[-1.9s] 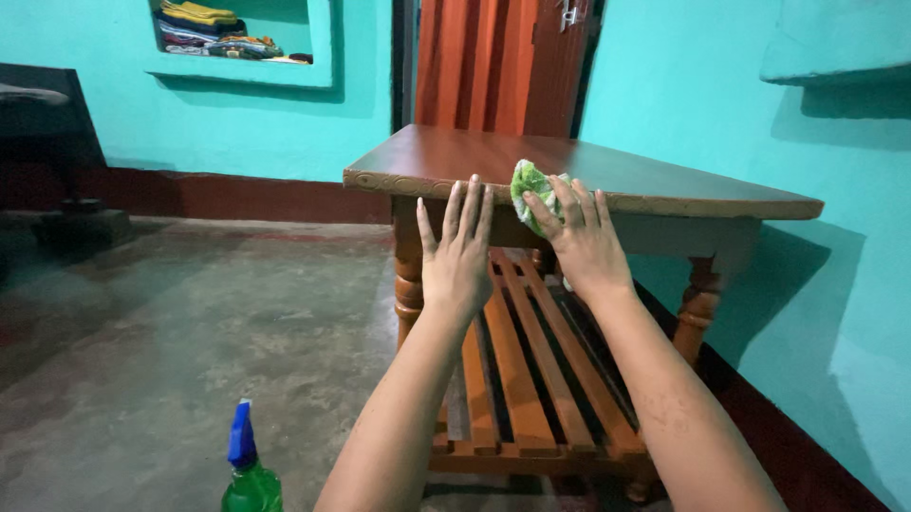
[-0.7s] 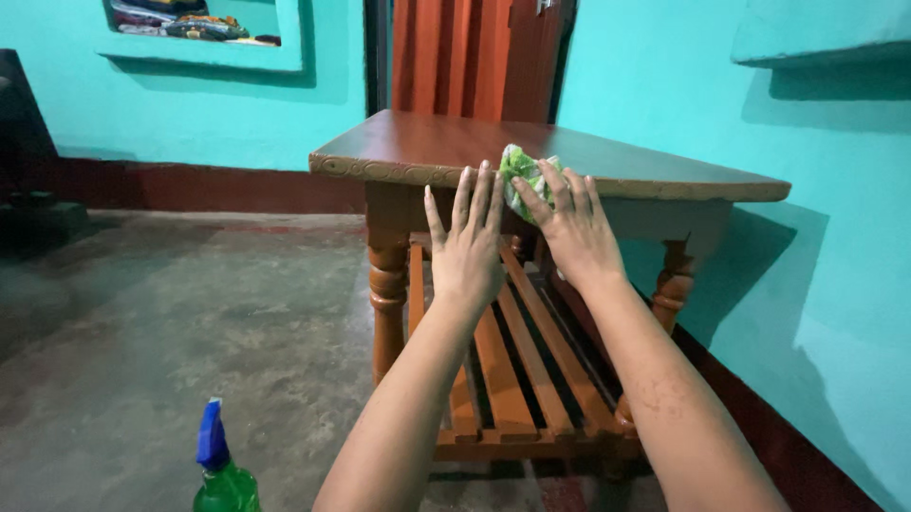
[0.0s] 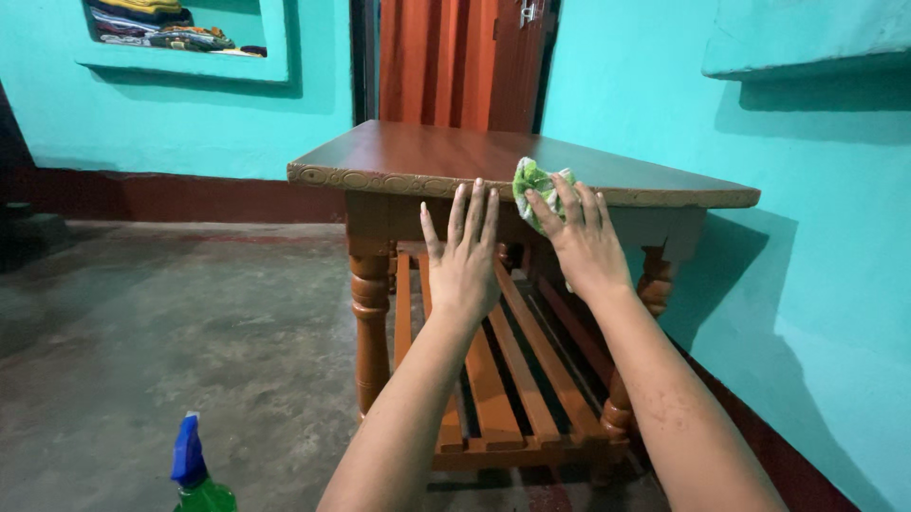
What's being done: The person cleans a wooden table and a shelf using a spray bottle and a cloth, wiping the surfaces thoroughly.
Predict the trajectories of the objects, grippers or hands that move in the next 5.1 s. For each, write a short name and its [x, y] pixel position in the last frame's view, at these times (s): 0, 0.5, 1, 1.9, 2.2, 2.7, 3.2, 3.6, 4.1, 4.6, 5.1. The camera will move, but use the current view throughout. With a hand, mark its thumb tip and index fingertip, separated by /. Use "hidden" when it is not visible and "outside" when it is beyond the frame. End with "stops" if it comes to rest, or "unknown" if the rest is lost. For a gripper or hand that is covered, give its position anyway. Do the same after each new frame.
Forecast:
green and white cloth: [539, 191] [557, 192] [573, 190] [584, 190] [583, 193] [590, 195] [593, 193] [604, 204] [629, 197] [639, 198] [673, 204]
left hand: [495, 254]/[491, 188] [511, 267]/[508, 196] [549, 255]/[529, 199] [546, 251]/[537, 192] [556, 248]/[548, 189] [562, 250]/[554, 192] [578, 233]/[566, 171] [593, 242]/[578, 180] [607, 253]/[596, 189] [614, 265]/[599, 199] [608, 266]/[595, 203]
right hand: [576, 240]/[529, 190] [590, 238]/[545, 190] [602, 242]/[562, 187] [609, 237]/[575, 185] [611, 236]/[574, 185] [620, 241]/[581, 190] [623, 233]/[586, 188] [632, 243]/[598, 201] [655, 243]/[626, 191] [660, 252]/[641, 189] [679, 271]/[679, 192]

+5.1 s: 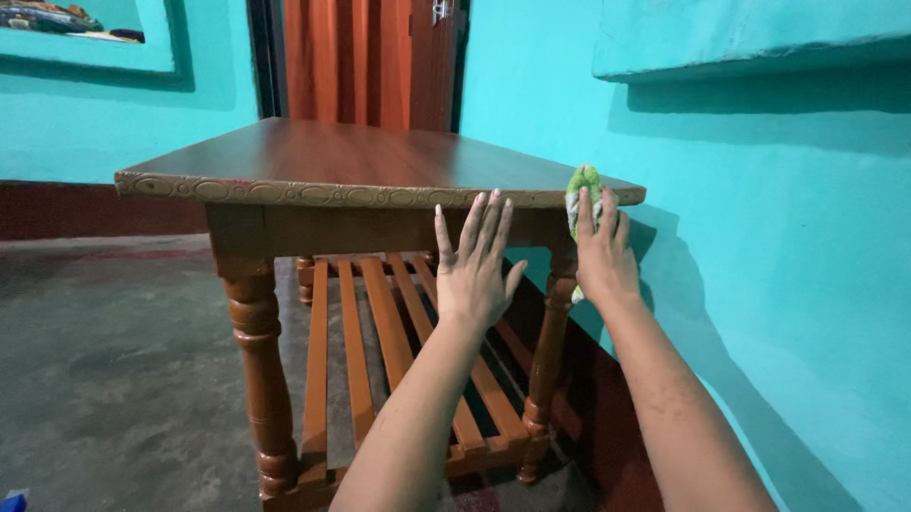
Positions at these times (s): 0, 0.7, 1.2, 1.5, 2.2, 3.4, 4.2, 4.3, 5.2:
green and white cloth: [584, 201] [570, 207] [491, 213] [433, 223] [360, 225] [330, 203] [283, 201] [278, 200] [224, 185]
left hand: [526, 265]/[508, 204] [501, 265]/[484, 204] [460, 252]/[439, 198] [401, 220]/[380, 190] [358, 224]/[317, 182] [334, 250]/[352, 208] [279, 245]/[305, 201] [273, 240]/[303, 193] [216, 231]/[249, 177]
right hand: [593, 264]/[587, 189] [569, 261]/[582, 192] [483, 220]/[518, 168] [444, 224]/[472, 188] [392, 229]/[407, 207] [394, 263]/[398, 191] [380, 259]/[384, 189] [381, 259]/[385, 188] [374, 265]/[374, 195]

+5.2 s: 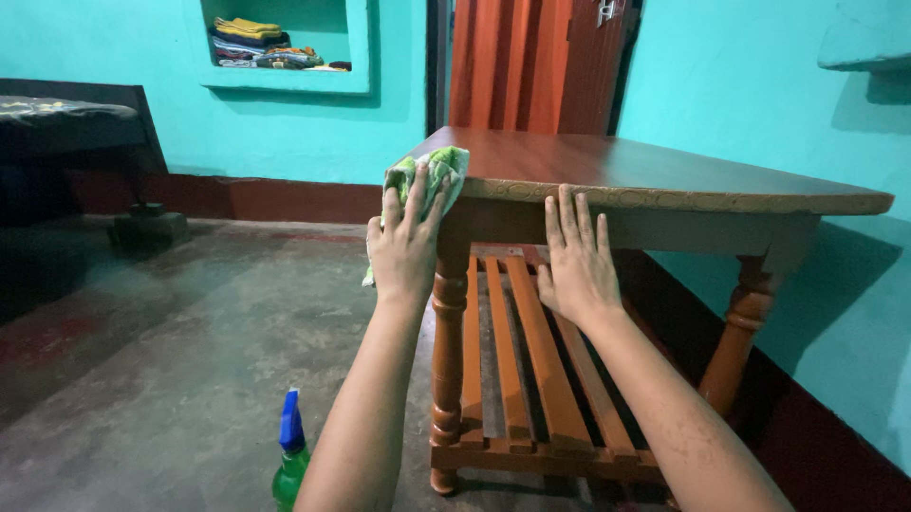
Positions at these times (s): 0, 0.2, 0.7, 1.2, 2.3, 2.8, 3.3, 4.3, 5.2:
green and white cloth: [424, 185] [422, 183] [409, 184] [387, 181] [468, 245] [467, 255] [516, 284] [544, 295] [581, 305]
left hand: [413, 225]/[446, 178] [409, 224]/[442, 178] [419, 217]/[427, 175] [413, 234]/[400, 177] [477, 277]/[489, 244] [490, 303]/[480, 248] [500, 284]/[484, 258] [530, 282]/[514, 245] [569, 293]/[556, 261]
right hand: [545, 267]/[556, 197] [546, 270]/[553, 200] [534, 280]/[537, 210] [549, 286]/[540, 220] [554, 302]/[535, 267] [562, 297]/[554, 270] [654, 240]/[614, 256] [695, 271]/[635, 290] [614, 266]/[578, 265]

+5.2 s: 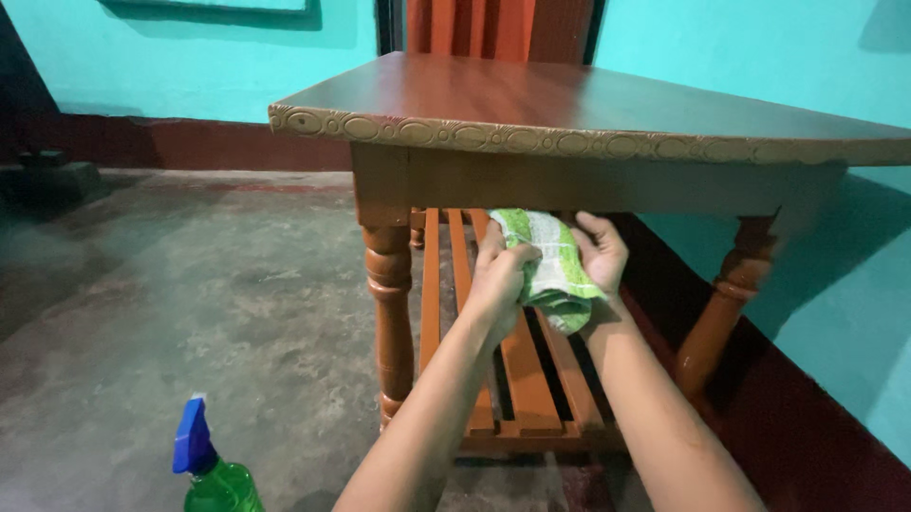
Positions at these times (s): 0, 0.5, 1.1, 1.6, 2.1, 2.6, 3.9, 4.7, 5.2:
green and white cloth: [548, 265] [550, 275] [573, 278] [609, 286] [624, 281] [658, 289] [559, 302] [445, 371] [411, 412]
left hand: [535, 252]/[521, 215] [535, 264]/[522, 233] [496, 263]/[495, 218] [501, 265]/[490, 218] [507, 258]/[493, 212] [540, 262]/[528, 215] [547, 310]/[516, 262] [439, 390]/[425, 352] [378, 430]/[364, 390]
right hand: [585, 220]/[546, 219] [543, 238]/[519, 231] [568, 242]/[534, 230] [606, 254]/[572, 243] [629, 248]/[586, 235] [663, 259]/[617, 241] [557, 313]/[575, 271] [451, 385]/[440, 336] [411, 435]/[411, 367]

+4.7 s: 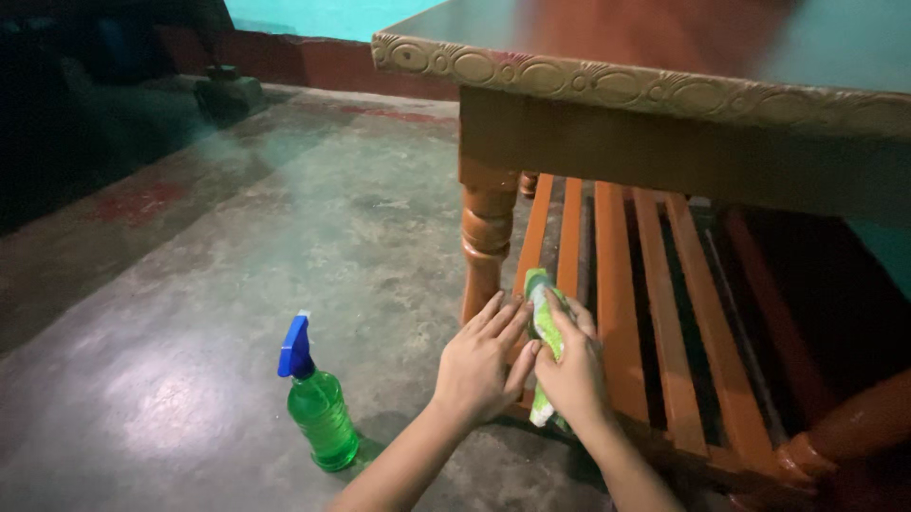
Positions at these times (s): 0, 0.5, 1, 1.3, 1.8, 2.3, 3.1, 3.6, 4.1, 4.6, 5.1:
green and white cloth: [544, 327] [499, 359] [421, 370] [382, 352] [350, 322] [366, 291] [370, 180] [351, 8] outside outside outside
green spray bottle with blue nozzle: [317, 401] [317, 401] [317, 401] [317, 401] [307, 412] [346, 414] [344, 254] [279, 55] outside outside outside
left hand: [534, 347]/[528, 303] [462, 365]/[457, 323] [393, 346]/[379, 305] [343, 323]/[312, 286] [324, 411]/[328, 336] [370, 383]/[356, 361] [362, 216]/[352, 202] [316, 38]/outside outside outside outside
right hand: [546, 343]/[547, 290] [493, 380]/[510, 314] [428, 403]/[411, 345] [390, 380]/[367, 328] [370, 359]/[331, 314] [396, 334]/[352, 291] [397, 215]/[366, 183] [383, 61]/outside outside outside outside

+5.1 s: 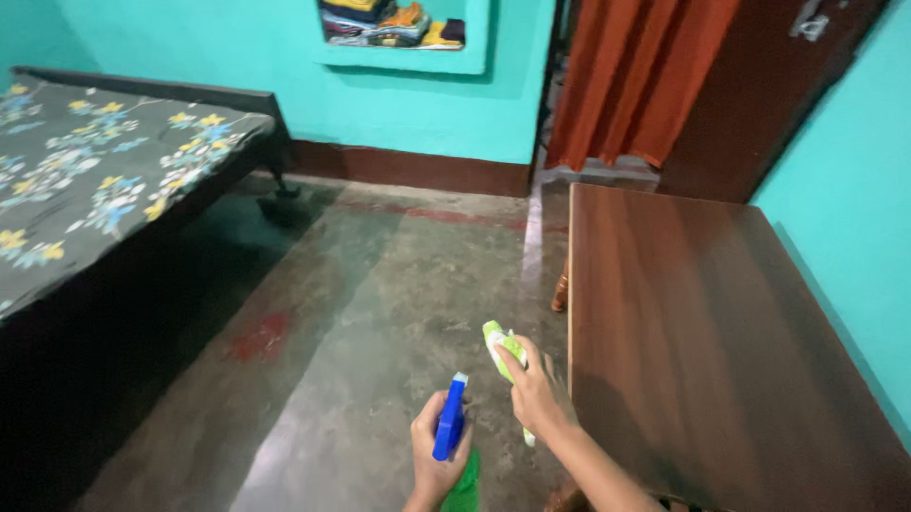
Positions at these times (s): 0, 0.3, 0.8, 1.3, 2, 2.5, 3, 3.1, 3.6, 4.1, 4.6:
green and white cloth: [505, 354] [520, 345] [566, 340] [590, 325] [611, 282] [643, 282] [707, 339] [710, 341] [720, 339] [737, 414] outside
green spray bottle with blue nozzle: [457, 454] [457, 425] [463, 398] [488, 350] [537, 293] [587, 291] [630, 301] [633, 304] [654, 294] [685, 320] [725, 401]
left hand: [467, 420]/[459, 402] [476, 392]/[469, 381] [485, 367]/[479, 370] [508, 324]/[501, 326] [564, 267]/[556, 271] [620, 268]/[619, 268] [665, 284]/[660, 282] [668, 289]/[658, 290] [692, 281]/[692, 278] [727, 311]/[718, 313] [768, 403]/[766, 405]
right hand: [521, 387]/[497, 345] [532, 380]/[515, 336] [567, 376]/[561, 330] [593, 354]/[587, 316] [606, 310]/[610, 273] [621, 302]/[645, 272] [688, 363]/[715, 336] [690, 363]/[714, 342] [691, 356]/[726, 332] [698, 419]/[748, 410] outside

